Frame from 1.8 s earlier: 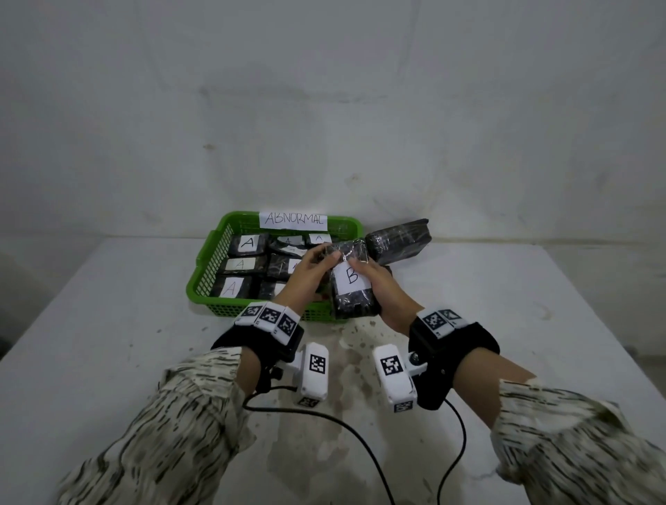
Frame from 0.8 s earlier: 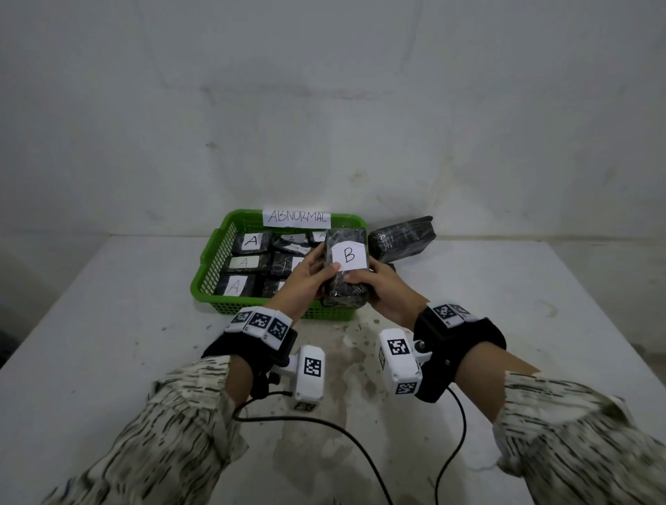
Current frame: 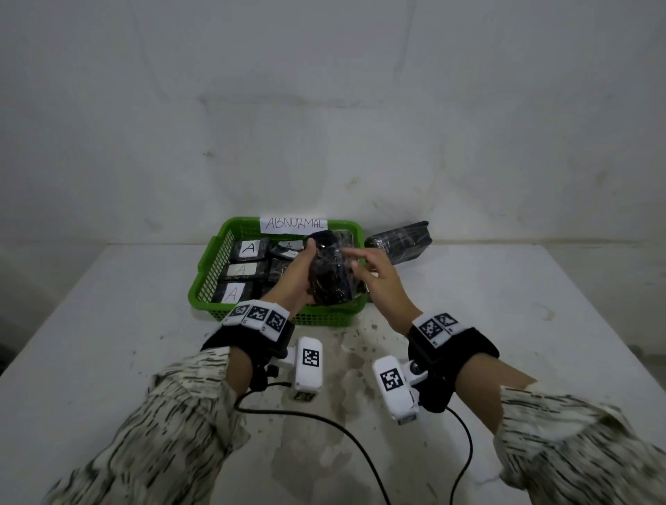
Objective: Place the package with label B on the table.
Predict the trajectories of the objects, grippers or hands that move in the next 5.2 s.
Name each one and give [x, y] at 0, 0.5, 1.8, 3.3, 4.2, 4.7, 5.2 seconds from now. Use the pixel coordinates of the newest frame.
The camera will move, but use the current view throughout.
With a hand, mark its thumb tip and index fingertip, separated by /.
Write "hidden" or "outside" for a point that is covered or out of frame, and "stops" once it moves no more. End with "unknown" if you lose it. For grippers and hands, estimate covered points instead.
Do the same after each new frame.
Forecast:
long black wrapped package labeled B: [331, 269] [339, 281] [336, 266] [339, 272] [343, 268] [340, 267] [340, 280]
left hand: [319, 240]/[335, 251] [338, 251]/[335, 255] [327, 265]/[322, 248] [335, 249]/[329, 245] [338, 265]/[327, 251] [319, 262]/[320, 246] [331, 253]/[335, 255]
right hand: [353, 261]/[345, 247] [342, 245]/[344, 244] [334, 283]/[338, 251] [341, 262]/[354, 237] [327, 288]/[351, 242] [345, 262]/[367, 230] [344, 249]/[347, 235]

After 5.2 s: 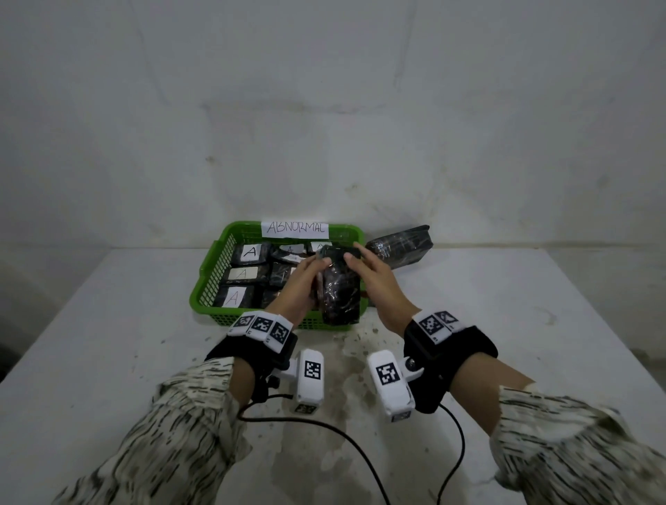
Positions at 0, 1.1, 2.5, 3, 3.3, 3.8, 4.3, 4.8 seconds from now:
long black wrapped package labeled B: [340, 284] [340, 268] [333, 269] [342, 270] [335, 270] [363, 278] [341, 275] [344, 278]
left hand: [332, 257]/[336, 260] [330, 253]/[333, 238] [323, 252]/[325, 252] [331, 258]/[342, 264] [325, 257]/[340, 268] [345, 271]/[347, 283] [333, 258]/[345, 270] [329, 269]/[345, 279]
right hand: [345, 253]/[348, 240] [336, 254]/[355, 235] [340, 261]/[347, 248] [339, 264]/[349, 258] [345, 270]/[343, 258] [397, 247]/[376, 272] [348, 261]/[358, 250] [334, 276]/[347, 260]

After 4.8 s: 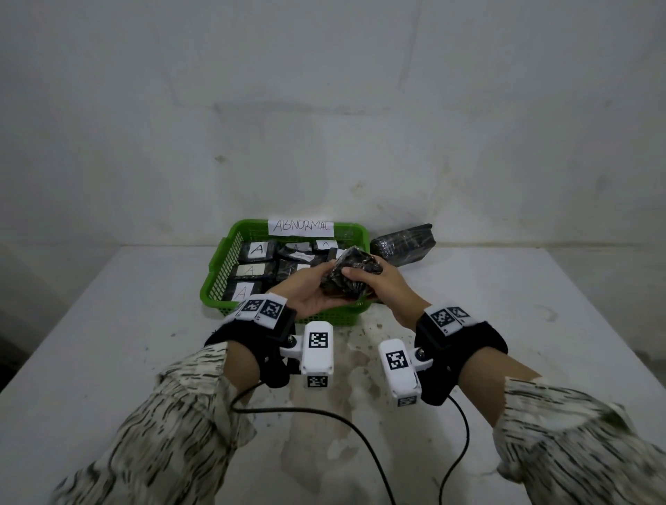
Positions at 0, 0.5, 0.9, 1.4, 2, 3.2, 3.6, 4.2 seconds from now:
long black wrapped package labeled B: [351, 273] [350, 274] [351, 297] [319, 346] [320, 353] [333, 346] stops
left hand: [336, 264]/[351, 274] [330, 264]/[332, 280] [336, 296]/[327, 285] [311, 352]/[308, 344] [305, 303]/[312, 299] [336, 306]/[346, 306] [363, 300]/[359, 302] [360, 301]/[364, 303]
right hand: [341, 271]/[353, 256] [358, 256]/[352, 280] [393, 266]/[361, 310] [314, 354]/[315, 367] [312, 334]/[327, 355] [323, 345]/[341, 356] [379, 324]/[387, 332] [389, 282]/[397, 287]

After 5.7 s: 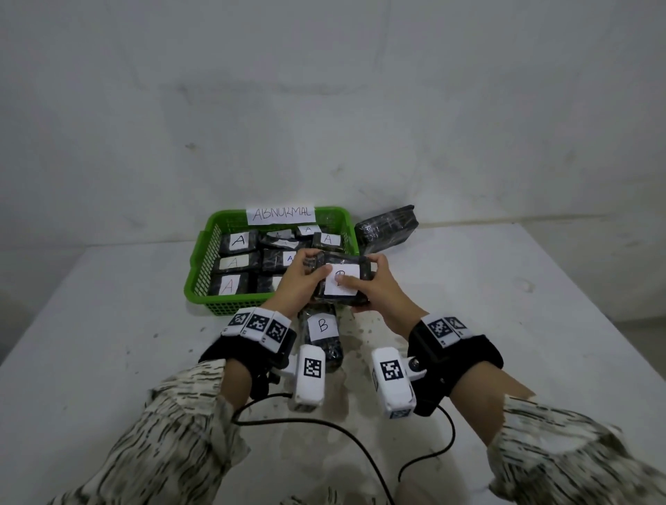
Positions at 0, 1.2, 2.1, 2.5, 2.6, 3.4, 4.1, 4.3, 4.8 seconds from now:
small black wrapped package labeled B: [341, 278] [338, 274] [348, 280] [352, 278] [349, 277] [337, 273] [334, 274] stops
left hand: [331, 262]/[325, 254] [335, 260]/[326, 254] [337, 264]/[341, 251] [339, 270]/[340, 248] [336, 270]/[338, 248] [316, 268]/[315, 252] [320, 264]/[328, 259] [321, 261]/[329, 259] [316, 262]/[325, 264]
right hand: [338, 274]/[359, 261] [351, 269]/[348, 256] [351, 259]/[352, 263] [347, 260]/[363, 263] [346, 259]/[358, 261] [343, 269]/[348, 248] [336, 248]/[325, 252] [329, 255]/[324, 254] [332, 271]/[320, 259]

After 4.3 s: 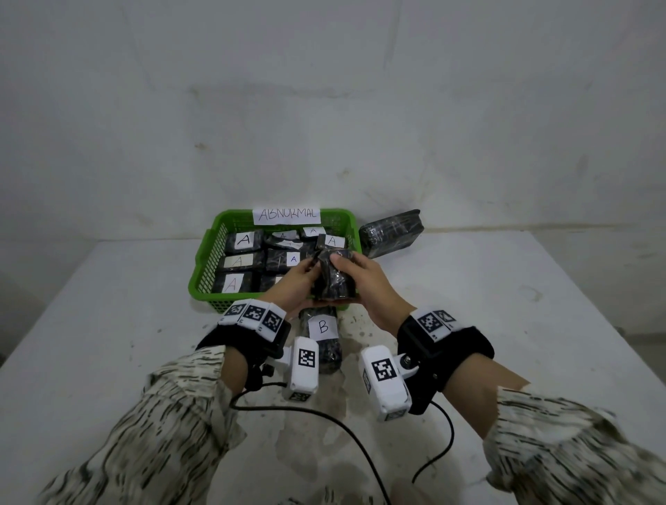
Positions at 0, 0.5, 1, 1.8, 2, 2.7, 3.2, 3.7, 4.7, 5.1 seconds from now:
small black wrapped package labeled B: [334, 274] [330, 274] [330, 269] [350, 271] [348, 267] [334, 272] [331, 265] [332, 265] [339, 267] [341, 267]
left hand: [323, 263]/[331, 261] [318, 264]/[327, 265] [320, 255]/[312, 257] [342, 256]/[343, 247] [340, 264]/[340, 241] [338, 254]/[330, 234] [335, 260]/[318, 240] [326, 252]/[316, 241] [334, 256]/[333, 236] [341, 264]/[334, 234]
right hand: [331, 256]/[326, 256] [333, 272]/[322, 260] [340, 266]/[350, 247] [347, 262]/[337, 259] [344, 262]/[337, 253] [344, 251]/[325, 284] [338, 259]/[327, 276] [359, 268]/[351, 249] [342, 262]/[331, 274] [339, 273]/[335, 272]

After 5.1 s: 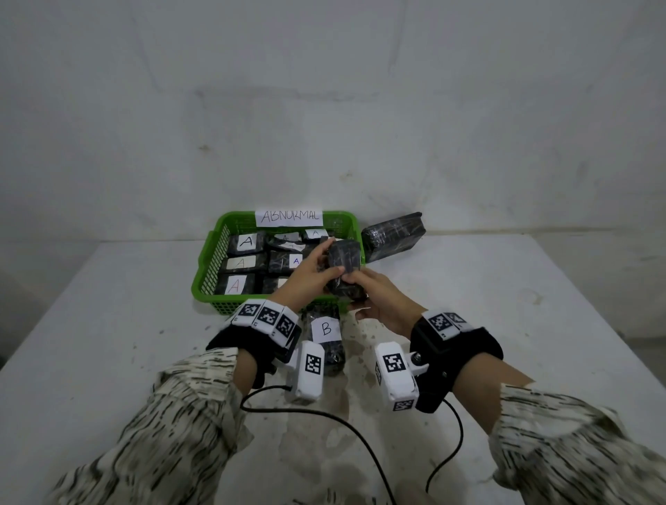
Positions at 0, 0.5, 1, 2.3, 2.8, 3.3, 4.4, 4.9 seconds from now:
small black wrapped package labeled B: [344, 270] [341, 276] [345, 291] [338, 331] [345, 332] [345, 332] hidden hidden
large flat black package labeled B: [393, 235] [393, 235] [393, 235] [393, 235] [393, 235] [396, 232] [383, 268] [356, 291]
left hand: [345, 267]/[337, 236] [328, 263]/[328, 241] [332, 284]/[341, 270] [304, 302]/[298, 292] [363, 285]/[355, 279] [360, 286]/[354, 282] [365, 240]/[355, 232] [344, 238]/[338, 241]
right hand: [342, 275]/[338, 274] [346, 263]/[342, 271] [355, 287]/[371, 276] [346, 333]/[351, 333] [386, 288]/[389, 286] [382, 230]/[394, 218] [411, 281]/[399, 253] [380, 238]/[361, 247]

